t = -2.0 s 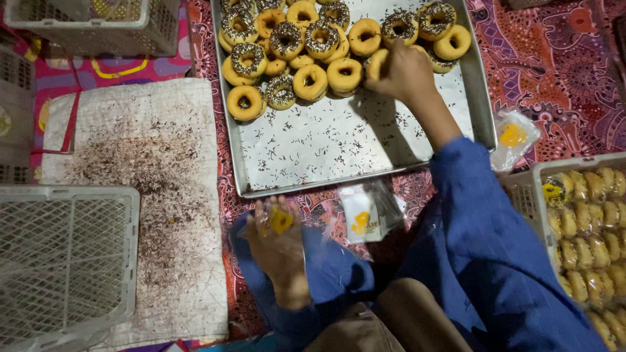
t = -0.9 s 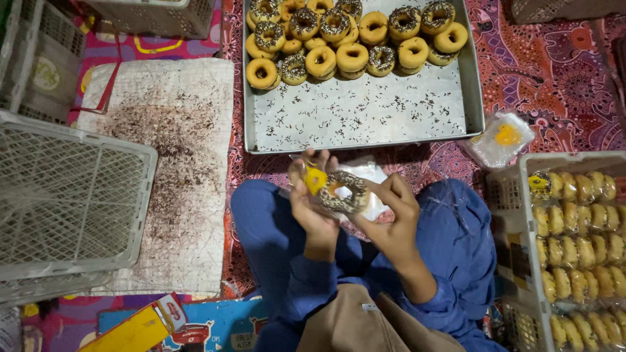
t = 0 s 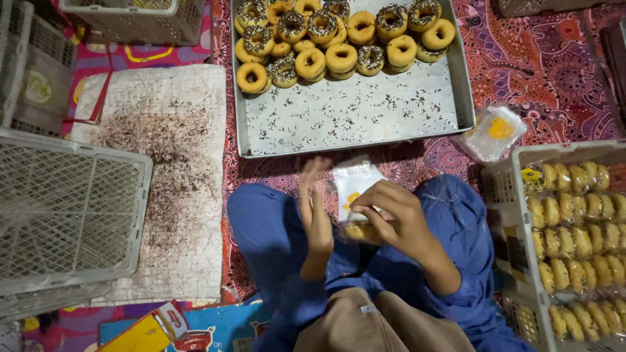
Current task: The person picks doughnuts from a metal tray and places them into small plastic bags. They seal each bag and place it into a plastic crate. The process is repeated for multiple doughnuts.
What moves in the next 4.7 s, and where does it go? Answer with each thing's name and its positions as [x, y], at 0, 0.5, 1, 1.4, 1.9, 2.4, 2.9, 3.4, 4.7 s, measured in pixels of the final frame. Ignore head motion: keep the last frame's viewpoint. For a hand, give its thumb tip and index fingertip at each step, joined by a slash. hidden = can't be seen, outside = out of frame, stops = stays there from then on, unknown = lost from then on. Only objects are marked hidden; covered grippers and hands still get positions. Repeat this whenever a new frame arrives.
chocolate sprinkle doughnut: [360, 231] [367, 241] [297, 200] [308, 220] [259, 198] [284, 190] [313, 172] hidden hidden
chocolate sprinkle doughnut: [391, 20] [391, 20] [391, 20] [391, 20] [391, 20] [391, 20] [391, 20] [391, 20] [292, 166]
small clear bag with yellow logo: [358, 227] [367, 240] [295, 197] [307, 217] [259, 197] [284, 190] [313, 172] hidden hidden
small clear bag with yellow logo: hidden hidden hidden hidden [345, 189] [345, 189] [342, 189] [328, 171] [293, 167]
left hand: [317, 186]/[316, 167] [356, 240]/[351, 238] [273, 204]/[262, 183] [273, 213]/[274, 190] [233, 197]/[235, 202] [272, 194]/[271, 195] [327, 177]/[315, 167] [308, 167]/[319, 156] [275, 175]/[284, 143]
right hand: [361, 212]/[358, 208] [367, 238]/[348, 212] [409, 187]/[402, 154] [301, 212]/[304, 176] [277, 185]/[276, 189] [332, 190]/[336, 179] [349, 192]/[348, 190] [342, 224]/[337, 195] [309, 200]/[310, 160]

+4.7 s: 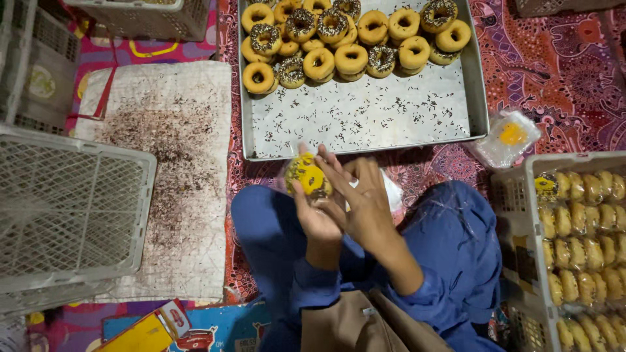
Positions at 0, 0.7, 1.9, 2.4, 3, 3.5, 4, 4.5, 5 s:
chocolate sprinkle doughnut: [308, 177] [372, 270] [315, 235] [278, 210] [322, 177] [327, 179] stops
chocolate sprinkle doughnut: [438, 14] [438, 14] [438, 14] [438, 14] [438, 14] [438, 14] [438, 14] [438, 14] [431, 28]
small clear bag with yellow logo: [308, 177] [371, 265] [316, 227] [279, 212] [322, 177] [327, 179] stops
small clear bag with yellow logo: hidden hidden hidden [356, 200] [356, 200] [355, 206] [365, 196] [437, 169] [292, 176]
left hand: [289, 182]/[299, 148] [365, 242]/[373, 241] [294, 199]/[302, 203] [263, 215]/[261, 218] [317, 177]/[305, 180] [379, 201]/[381, 199] [370, 190]/[352, 172] [402, 201]/[386, 162] [255, 172]/[269, 158]
right hand: [323, 210]/[326, 169] [363, 237]/[361, 220] [323, 205]/[311, 197] [299, 210]/[298, 219] [355, 197]/[355, 192] [383, 220]/[381, 214] [409, 215]/[404, 210] [390, 203]/[409, 169] [424, 52]/[451, 25]

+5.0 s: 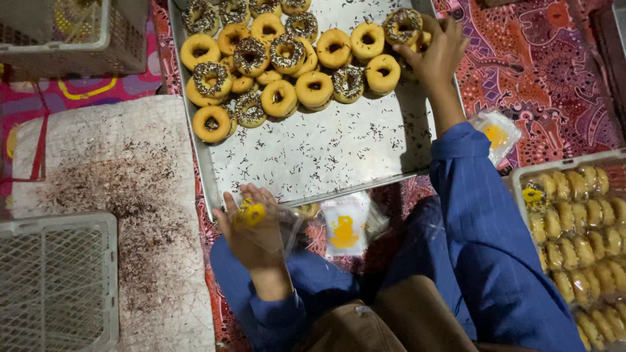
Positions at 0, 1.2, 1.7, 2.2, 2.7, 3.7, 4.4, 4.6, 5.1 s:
chocolate sprinkle doughnut: [403, 26] outside [359, 346] [283, 266] [287, 303] [263, 259] [293, 204] [299, 203] [299, 203]
small clear bag with yellow logo: [257, 216] [344, 307] [357, 312] [284, 247] [290, 283] [264, 258] [293, 203] [299, 203] [299, 203]
small clear bag with yellow logo: hidden hidden hidden hidden hidden [341, 215] [340, 221] [335, 234] [238, 218]
left hand: [213, 214]/[229, 195] [323, 247]/[307, 224] [346, 291]/[340, 288] [256, 277]/[245, 235] [262, 257]/[275, 257] [251, 270]/[246, 277] [327, 208]/[314, 192] [386, 232]/[388, 215] [211, 214]/[226, 204]
right hand: [398, 47]/[426, 14] [346, 292]/[342, 285] [362, 307]/[341, 286] [382, 246]/[396, 204] [290, 265]/[280, 249] [302, 250]/[296, 254] [359, 213]/[353, 209] [381, 240]/[378, 236] [281, 137]/[297, 129]

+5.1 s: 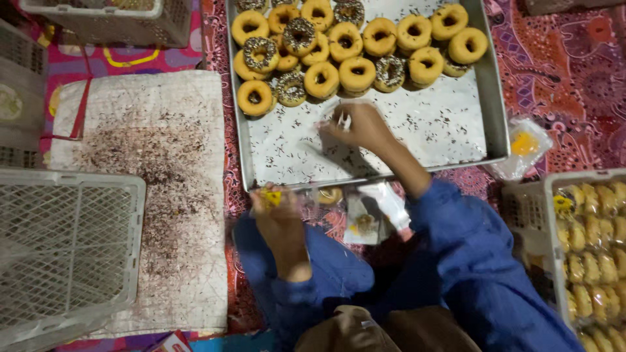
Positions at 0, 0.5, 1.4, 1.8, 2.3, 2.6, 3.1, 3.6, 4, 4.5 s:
chocolate sprinkle doughnut: [321, 79] [319, 130] [376, 293] [392, 316] [344, 276] [335, 234] [334, 273] [278, 221] [311, 245] [387, 237]
small clear bag with yellow logo: [273, 200] [272, 188] [372, 278] [387, 304] [341, 262] [330, 229] [332, 261] [279, 223] [310, 243] [386, 237]
left hand: [250, 194]/[265, 185] [245, 188]/[260, 172] [325, 229]/[321, 204] [382, 270]/[389, 278] [351, 275]/[348, 263] [339, 257]/[293, 229] [311, 240]/[318, 242] [260, 240]/[263, 243] [291, 246]/[289, 245] [328, 211]/[323, 192]
right hand: [322, 126]/[335, 120] [326, 149]/[334, 106] [373, 269]/[365, 262] [395, 293]/[382, 278] [431, 205]/[429, 197] [366, 272]/[363, 232] [336, 250]/[330, 227] [298, 220]/[299, 227] [328, 252]/[338, 231] [394, 251]/[400, 226]

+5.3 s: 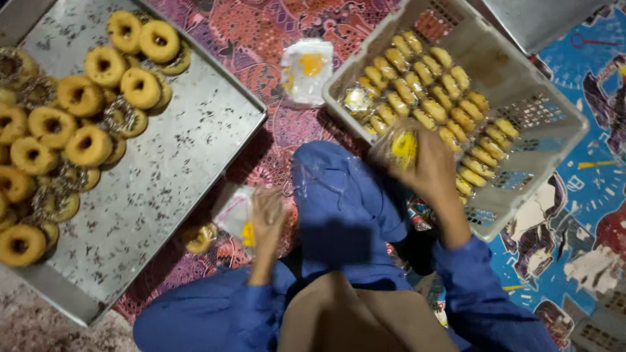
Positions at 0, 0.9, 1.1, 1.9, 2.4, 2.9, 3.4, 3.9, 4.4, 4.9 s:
chocolate sprinkle doughnut: [268, 205] [299, 240] [354, 224] hidden hidden hidden hidden hidden hidden hidden
chocolate sprinkle doughnut: [401, 148] [375, 105] stops
chocolate sprinkle doughnut: [88, 146] [88, 146] [88, 146] [88, 146] [88, 146] [88, 146] [85, 147] [174, 308] [165, 298] [237, 341]
small clear bag with yellow logo: [268, 205] [299, 240] [354, 224] hidden hidden hidden hidden hidden hidden hidden
small clear bag with yellow logo: [401, 148] [375, 105] stops
small clear bag with yellow logo: hidden hidden [254, 223] [254, 223] [247, 221] [232, 199] [115, 347] [157, 311] [157, 304] [229, 345]
left hand: [293, 211]/[287, 195] [302, 265]/[293, 223] [346, 252]/[337, 199] [255, 249]/[241, 242] [240, 230]/[227, 231] [208, 292]/[165, 279] outside [123, 324]/[123, 298] [144, 304]/[137, 280] [225, 303]/[226, 296]
right hand: [387, 173]/[405, 128] [334, 251]/[324, 207] [347, 228]/[346, 195] [343, 160]/[349, 152] [248, 218]/[243, 213] [250, 254]/[227, 231] [84, 167]/[88, 129] [200, 315]/[170, 286] [197, 324]/[180, 330] [199, 329]/[172, 332]

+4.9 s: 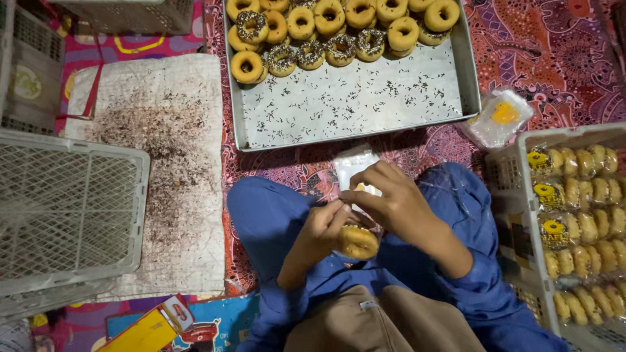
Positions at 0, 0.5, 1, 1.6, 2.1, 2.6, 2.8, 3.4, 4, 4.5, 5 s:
chocolate sprinkle doughnut: [357, 242] [311, 205] [319, 193] [302, 221] [263, 213] [256, 189] [269, 212] [308, 167] hidden hidden hidden
chocolate sprinkle doughnut: [246, 66] [246, 66] [246, 66] [246, 66] [246, 66] [246, 66] [246, 66] [246, 66] [246, 66] [249, 97] [272, 182]
small clear bag with yellow logo: [356, 239] [311, 198] [317, 189] [302, 213] [263, 212] [257, 192] [269, 212] [308, 167] hidden hidden hidden
small clear bag with yellow logo: hidden hidden hidden hidden [350, 184] [350, 184] [350, 184] [344, 183] [238, 170] [201, 175] [257, 182]
left hand: [348, 215]/[350, 212] [304, 204]/[310, 190] [294, 203]/[284, 177] [272, 186]/[281, 190] [241, 197]/[243, 201] [244, 202]/[240, 209] [257, 215]/[253, 220] [342, 177]/[338, 170] [208, 181]/[219, 172] [187, 177]/[193, 174] [244, 184]/[244, 158]
right hand: [355, 210]/[346, 194] [410, 158]/[409, 149] [307, 203]/[322, 147] [329, 200]/[334, 186] [283, 193]/[280, 187] [282, 196]/[279, 201] [310, 210]/[307, 212] [356, 197]/[352, 193] [259, 160]/[258, 149] [248, 115]/[250, 79] [291, 206]/[292, 172]

